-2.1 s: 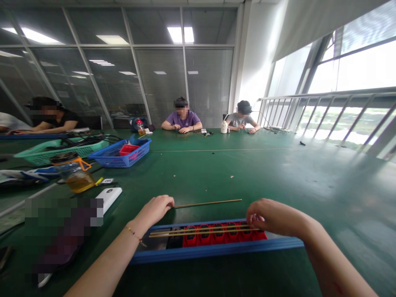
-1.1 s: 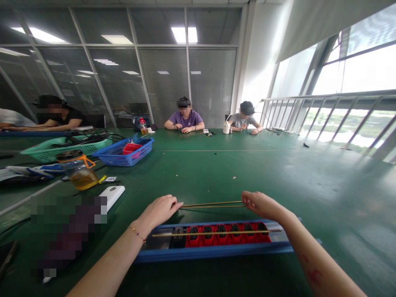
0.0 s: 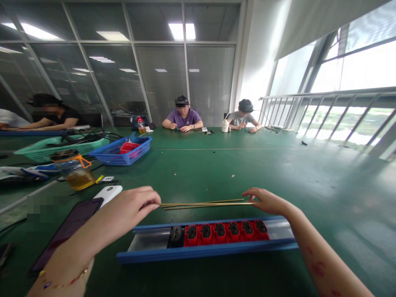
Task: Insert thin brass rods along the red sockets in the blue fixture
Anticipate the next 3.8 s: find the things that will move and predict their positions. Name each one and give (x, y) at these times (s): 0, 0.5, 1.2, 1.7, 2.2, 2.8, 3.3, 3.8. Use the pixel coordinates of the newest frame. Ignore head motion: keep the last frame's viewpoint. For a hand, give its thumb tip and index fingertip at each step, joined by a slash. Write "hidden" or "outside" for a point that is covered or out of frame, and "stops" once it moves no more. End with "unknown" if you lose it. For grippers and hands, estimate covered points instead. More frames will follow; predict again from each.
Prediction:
thin brass rod: (206, 201) (206, 201) (208, 200) (208, 195) (218, 212) (212, 225) (213, 225) (213, 221)
thin brass rod: (205, 206) (205, 206) (209, 201) (208, 197) (218, 214) (212, 227) stops
thin brass rod: (207, 205) (209, 210) (209, 202) (209, 198) (218, 216) (212, 230) stops
left hand: (159, 206)/(159, 209) (171, 213)/(172, 214) (174, 200)/(178, 202) (175, 200)/(177, 201) (181, 212)/(177, 218) (176, 233)/(173, 228) (171, 229)/(170, 233) (173, 218)/(169, 225)
right hand: (249, 201)/(242, 197) (250, 210)/(241, 199) (245, 200)/(239, 200) (250, 198)/(248, 199) (263, 213)/(268, 220) (261, 226)/(262, 223) stops

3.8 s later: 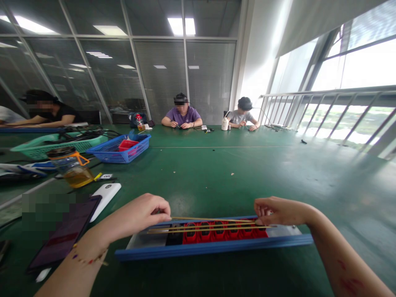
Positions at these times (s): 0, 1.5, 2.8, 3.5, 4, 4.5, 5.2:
thin brass rod: (212, 219) (206, 198) (204, 198) (204, 198) (204, 198) (204, 198) (208, 204)
thin brass rod: (209, 226) (209, 226) (210, 198) (203, 203) (203, 202) (203, 202) (208, 205)
thin brass rod: (209, 229) (209, 229) (209, 229) (212, 229) (203, 215) (202, 208) (208, 206)
left hand: (171, 216)/(167, 223) (174, 200)/(174, 204) (174, 196)/(173, 199) (168, 230)/(166, 232) (151, 208)/(146, 212) (163, 207)/(161, 211) (173, 205)/(179, 205)
right hand: (259, 222)/(261, 220) (265, 222)/(266, 225) (251, 193)/(251, 195) (244, 203)/(239, 202) (244, 203)/(239, 202) (241, 203)/(237, 193) (243, 201)/(240, 204)

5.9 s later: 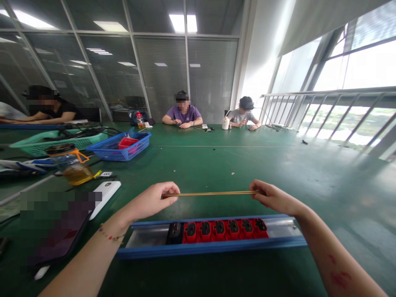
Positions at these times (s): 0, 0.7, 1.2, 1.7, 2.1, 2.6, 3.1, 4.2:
thin brass rod: (212, 193) (216, 212) (214, 221) (215, 223) (215, 223) (215, 223) (214, 223) (202, 195)
thin brass rod: (212, 194) (216, 214) (214, 222) (215, 225) (215, 226) (215, 226) (211, 226) (211, 226)
thin brass rod: (212, 195) (216, 216) (214, 224) (214, 227) stops
left hand: (178, 197)/(179, 197) (181, 215)/(176, 221) (176, 227)/(171, 231) (177, 229)/(171, 228) (177, 232)/(172, 228) (176, 228)/(167, 231) (172, 224)/(166, 229) (167, 194)/(167, 197)
right hand: (254, 197)/(252, 197) (263, 218)/(262, 221) (263, 223)/(264, 226) (261, 224)/(259, 219) (261, 225)/(257, 220) (261, 223)/(258, 220) (261, 224)/(257, 221) (265, 226)/(268, 226)

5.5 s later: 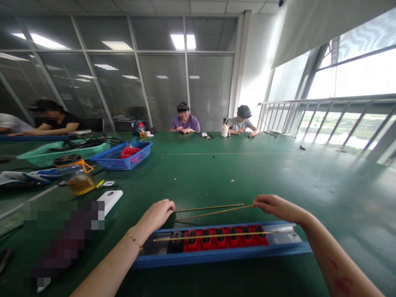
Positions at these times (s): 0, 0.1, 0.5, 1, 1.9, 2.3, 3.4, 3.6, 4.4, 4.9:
thin brass rod: (206, 207) (207, 207) (205, 208) (205, 208) (205, 208) (205, 208) (213, 201) (216, 204) (213, 231) (213, 229)
thin brass rod: (217, 212) (213, 212) (205, 210) (205, 211) (206, 211) (206, 211) (213, 202) (216, 205) (213, 234) (213, 232)
thin brass rod: (213, 236) (213, 236) (213, 236) (215, 235) (204, 210) (206, 213) (213, 203) (217, 206) (214, 236) (214, 234)
left hand: (172, 210)/(174, 213) (175, 208)/(175, 212) (177, 205)/(175, 210) (171, 239)/(171, 235) (159, 213)/(157, 216) (170, 214)/(169, 217) (178, 203)/(180, 203) (181, 202)/(180, 206) (175, 233)/(169, 240) (175, 234)/(171, 235)
right hand: (256, 204)/(256, 209) (250, 207)/(248, 208) (242, 211)/(237, 213) (240, 211)/(235, 210) (240, 210)/(235, 211) (242, 213)/(239, 210) (248, 206)/(243, 205) (248, 208)/(243, 205) (257, 235)/(260, 233) (257, 231)/(259, 227)

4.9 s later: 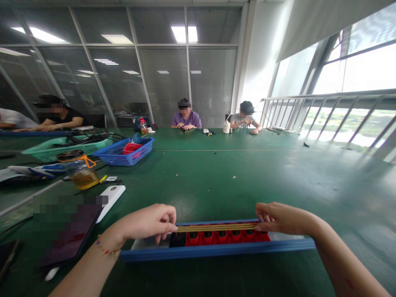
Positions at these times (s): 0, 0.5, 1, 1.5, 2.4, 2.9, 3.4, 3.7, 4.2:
thin brass rod: (215, 225) (214, 225) (210, 212) (201, 195) (213, 200) stops
thin brass rod: (215, 228) (211, 229) (211, 229) (211, 229) (229, 208) (236, 198) (215, 203) stops
left hand: (177, 229)/(173, 230) (175, 230)/(169, 232) (163, 204)/(164, 205) (168, 193)/(168, 194) (179, 202)/(180, 204) (183, 200)/(181, 204) stops
right hand: (260, 228)/(261, 224) (260, 229)/(259, 223) (261, 228)/(259, 218) (267, 227)/(268, 227) (278, 183)/(281, 194) (274, 182)/(275, 192) (250, 205)/(245, 201) (249, 206)/(243, 201) (264, 235)/(264, 227)

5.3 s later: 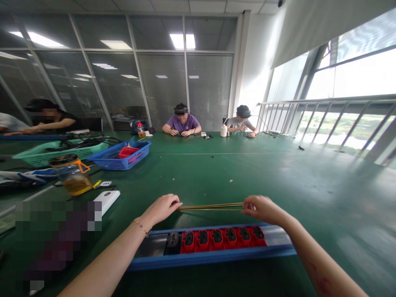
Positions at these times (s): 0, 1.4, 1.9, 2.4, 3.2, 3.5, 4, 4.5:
thin brass rod: (211, 205) (209, 204) (216, 228) (217, 230) (217, 232) (219, 234) (219, 231) (210, 201)
thin brass rod: (211, 206) (209, 205) (216, 230) (217, 232) (217, 234) (217, 238) stops
thin brass rod: (211, 209) (209, 207) (216, 233) (217, 235) (217, 237) (217, 241) stops
left hand: (183, 204)/(179, 208) (175, 206)/(181, 201) (175, 226)/(175, 227) (178, 228)/(177, 234) (175, 232)/(176, 237) (178, 235)/(181, 239) (178, 228)/(181, 230) (176, 202)/(178, 203)
right hand: (244, 211)/(247, 213) (250, 205)/(237, 199) (258, 223)/(254, 224) (254, 225)/(255, 224) (257, 226)/(255, 226) (258, 229)/(255, 229) (258, 229)/(255, 228) (265, 231)/(268, 238)

